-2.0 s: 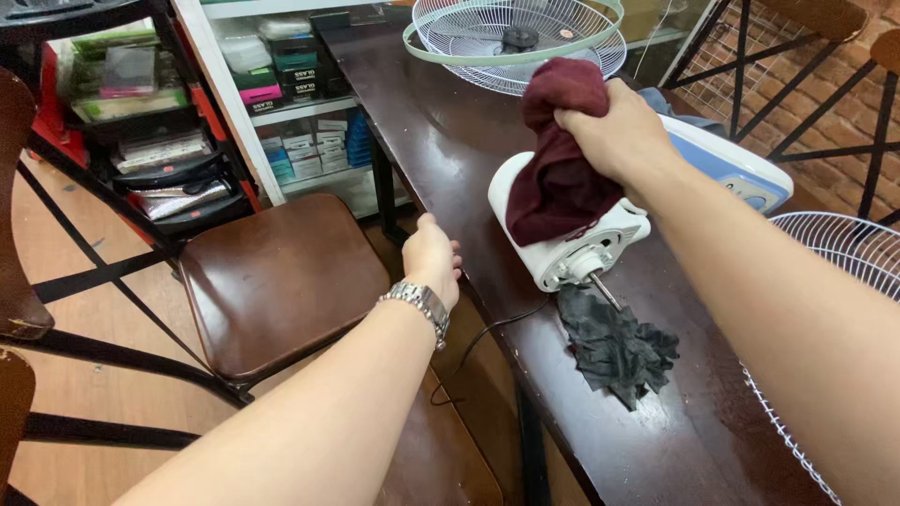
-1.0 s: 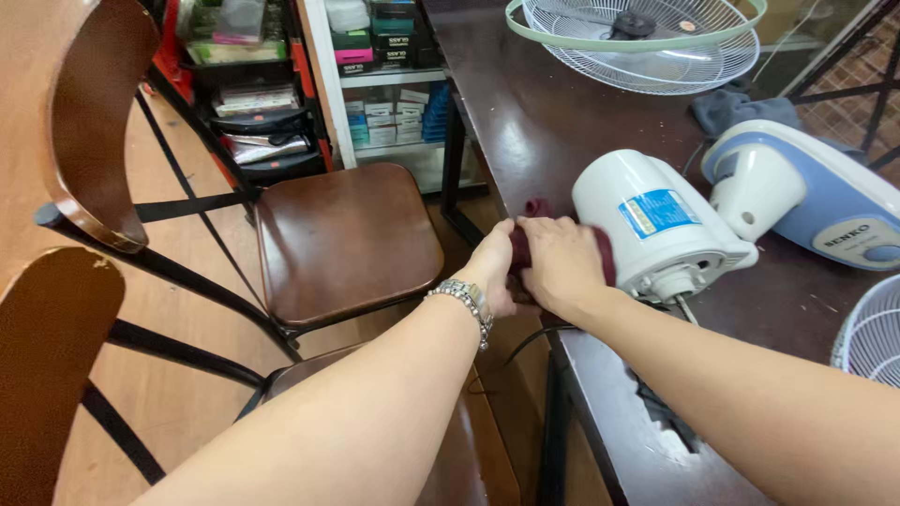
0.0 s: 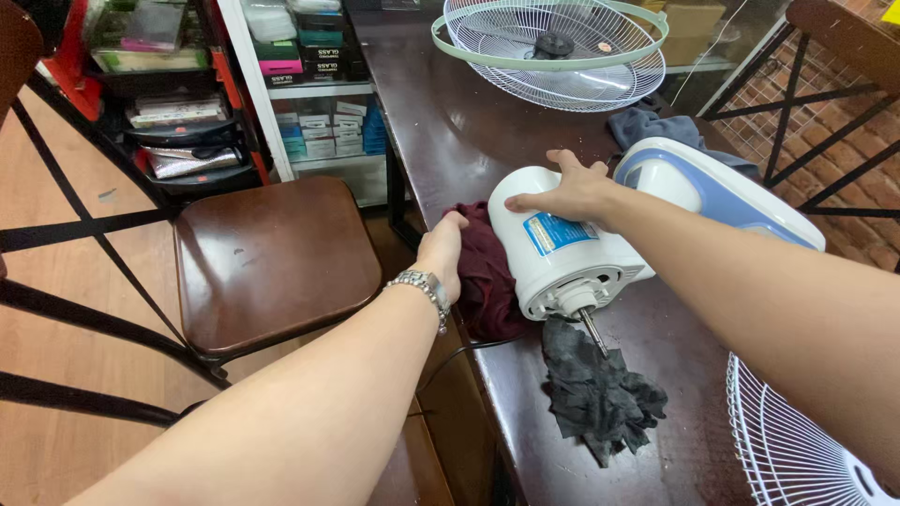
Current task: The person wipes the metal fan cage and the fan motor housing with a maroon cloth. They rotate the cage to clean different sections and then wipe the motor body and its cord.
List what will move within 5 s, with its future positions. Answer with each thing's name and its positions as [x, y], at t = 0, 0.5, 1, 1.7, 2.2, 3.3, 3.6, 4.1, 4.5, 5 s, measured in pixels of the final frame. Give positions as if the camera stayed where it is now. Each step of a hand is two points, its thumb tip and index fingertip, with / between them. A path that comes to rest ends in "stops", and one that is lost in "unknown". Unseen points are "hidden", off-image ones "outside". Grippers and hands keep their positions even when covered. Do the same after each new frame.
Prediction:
maroon cloth: [485, 274] [487, 260] [510, 311] [560, 348] [629, 285] [644, 333] [664, 318] [680, 280] [644, 255] [623, 223]
white and blue fan motor body with base: [579, 242] [600, 245] [597, 258] [589, 266] [727, 230] [655, 248] [642, 239] [652, 222] [640, 199] [606, 181]
left hand: [465, 222]/[451, 235] [469, 201]/[477, 210] [486, 239]/[484, 255] [528, 291]/[508, 300] [625, 161]/[636, 193] [673, 233]/[582, 219] [645, 193]/[574, 220] [648, 249]/[546, 176] [645, 247]/[570, 171] [593, 212]/[533, 165]
right hand: [511, 210]/[556, 158] [516, 206]/[564, 171] [514, 219]/[561, 187] [510, 226]/[553, 192] [633, 234]/[627, 201] [678, 310]/[663, 297] [716, 281]/[693, 272] [729, 248]/[714, 233] [653, 237]/[671, 235] [614, 211]/[645, 209]

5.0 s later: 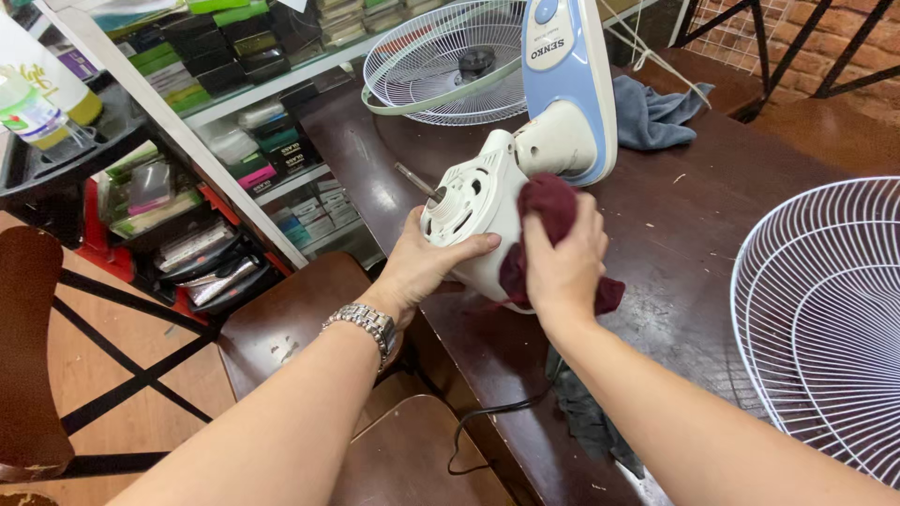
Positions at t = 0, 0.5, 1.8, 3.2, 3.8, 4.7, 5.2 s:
maroon cloth: [546, 225] [598, 177] [627, 176] [592, 222] [686, 204] [683, 180] [668, 198]
white and blue fan motor body with base: [495, 204] [525, 227] [533, 218] [544, 255] [544, 257] [568, 263] [569, 259]
left hand: [492, 238]/[444, 204] [520, 258]/[463, 209] [538, 286]/[459, 206] [490, 265]/[490, 270] [474, 246]/[388, 246] [607, 223]/[588, 150] [601, 214]/[587, 167]
right hand: [529, 219]/[564, 203] [604, 139]/[640, 135] [591, 155]/[602, 179] [571, 220]/[575, 219] [708, 140]/[703, 146] [672, 127]/[704, 117] [642, 243]/[680, 185]

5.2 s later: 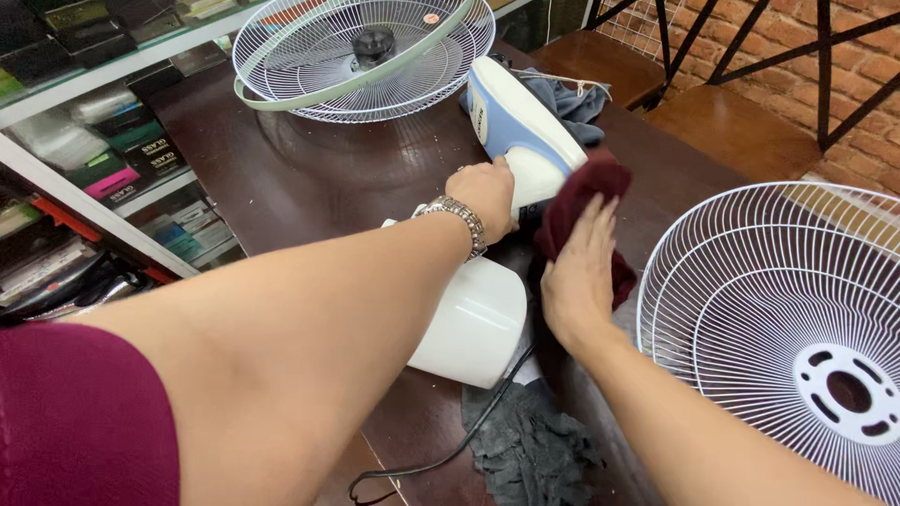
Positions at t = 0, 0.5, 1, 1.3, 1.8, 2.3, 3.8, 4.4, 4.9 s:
maroon cloth: [579, 211] [570, 270] [541, 314] [519, 383] [459, 497] outside outside outside outside
white and blue fan motor body with base: [478, 288] [482, 292] [466, 297] [437, 297] [407, 301] stops
black power cord: [457, 450] [457, 450] [457, 450] [428, 471] [495, 332] [526, 347] [198, 358] [181, 353] [189, 363]
left hand: [512, 229]/[495, 175] [516, 230]/[499, 170] [512, 244]/[494, 181] [496, 250]/[484, 184] [562, 345]/[517, 329] [547, 376]/[547, 426] outside outside/[2, 406] outside/[38, 423]
right hand: [556, 260]/[591, 198] [586, 220]/[604, 233] [571, 243]/[557, 255] [566, 313]/[540, 318] [514, 394]/[485, 376] outside outside outside outside

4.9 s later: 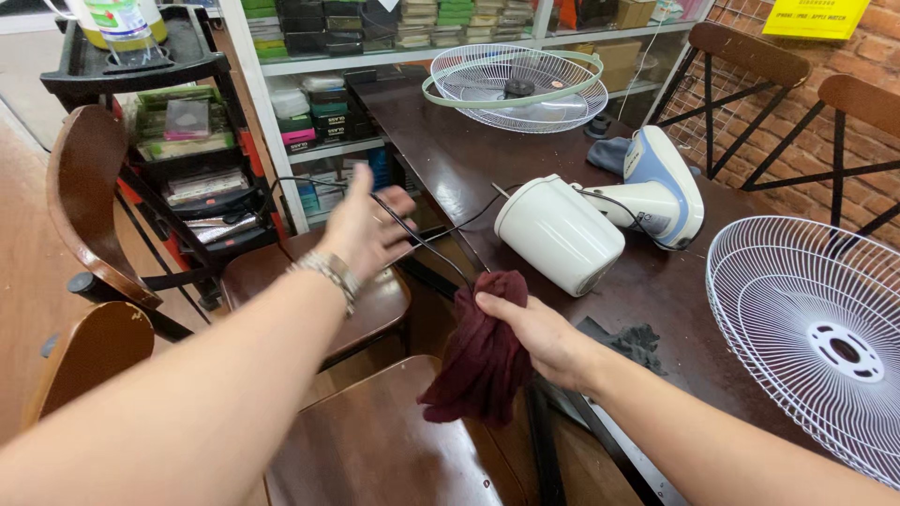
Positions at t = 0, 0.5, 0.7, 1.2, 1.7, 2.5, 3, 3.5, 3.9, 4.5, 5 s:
maroon cloth: [481, 351] [492, 354] [537, 357] [588, 313] [579, 299] [573, 315] [574, 314] [567, 315] [563, 307] [555, 315] [616, 279]
white and blue fan motor body with base: [568, 228] [568, 228] [568, 228] [568, 228] [578, 220] stops
black power cord: [408, 232] [395, 295] [383, 304] [376, 442] stops
left hand: [360, 180]/[400, 199] [354, 209]/[385, 226] [349, 252]/[374, 270] [536, 213]/[498, 182] [612, 246]/[564, 192] [611, 245]/[564, 190] [613, 245]/[565, 191] [614, 244]/[567, 190] [609, 245]/[562, 192] [608, 241]/[561, 188] [556, 209]/[563, 173]
right hand: [485, 297]/[468, 301] [517, 307]/[504, 308] [566, 308]/[549, 312] [682, 262]/[656, 254] [640, 250]/[622, 245] [647, 247]/[630, 246] [637, 246]/[617, 247] [609, 267]/[587, 264] [609, 274]/[592, 270] [618, 266]/[603, 259] [701, 232]/[665, 223]

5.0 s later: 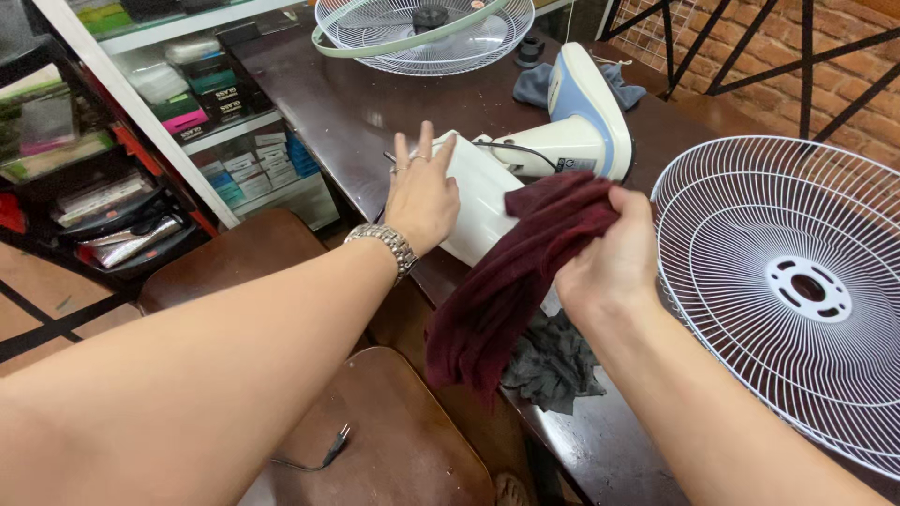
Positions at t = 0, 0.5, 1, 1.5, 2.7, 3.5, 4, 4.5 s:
maroon cloth: [520, 267] [491, 308] [482, 298] [496, 294] [430, 226] [331, 352] outside [505, 496]
white and blue fan motor body with base: [481, 190] [490, 200] [473, 194] [476, 191] [457, 219] stops
dark gray rag: [551, 363] [551, 363] [551, 363] [551, 363] [551, 363] [551, 363] [519, 374] [475, 333]
left hand: [450, 183]/[452, 134] [453, 208]/[468, 161] [485, 209]/[456, 155] [508, 246]/[454, 151] [410, 193]/[361, 170] [233, 289]/[275, 293] [313, 452]/[335, 428] [481, 405]/[469, 398]
right hand: [610, 195]/[570, 186] [526, 209]/[533, 218] [486, 182]/[488, 169] [546, 182]/[534, 189] [423, 106]/[411, 123] [392, 273]/[407, 315] [437, 398]/[457, 338] [502, 386]/[490, 336]

